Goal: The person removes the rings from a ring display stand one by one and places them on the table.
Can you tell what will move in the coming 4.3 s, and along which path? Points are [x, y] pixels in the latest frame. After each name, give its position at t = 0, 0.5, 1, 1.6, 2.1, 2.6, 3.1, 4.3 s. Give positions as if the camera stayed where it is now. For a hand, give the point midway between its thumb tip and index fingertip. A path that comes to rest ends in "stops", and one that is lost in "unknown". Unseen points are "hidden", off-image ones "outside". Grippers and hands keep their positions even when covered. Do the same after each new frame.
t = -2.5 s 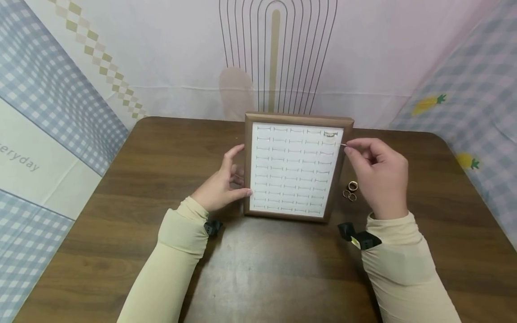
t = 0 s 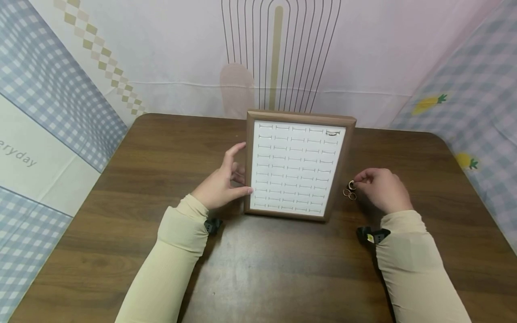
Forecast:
right hand: [357, 182] [356, 185] [357, 177] [360, 162] [363, 147] [351, 138] [333, 134] [344, 136]

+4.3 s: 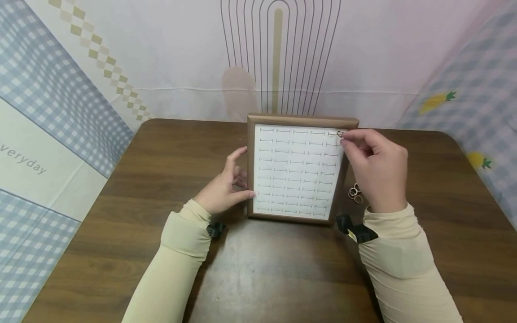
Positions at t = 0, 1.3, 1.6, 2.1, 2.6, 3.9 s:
small metal ring: [341, 134] [363, 146] [368, 153] [365, 162] [362, 169] hidden
right hand: [346, 138] [362, 153] [367, 158] [363, 166] [362, 174] unknown

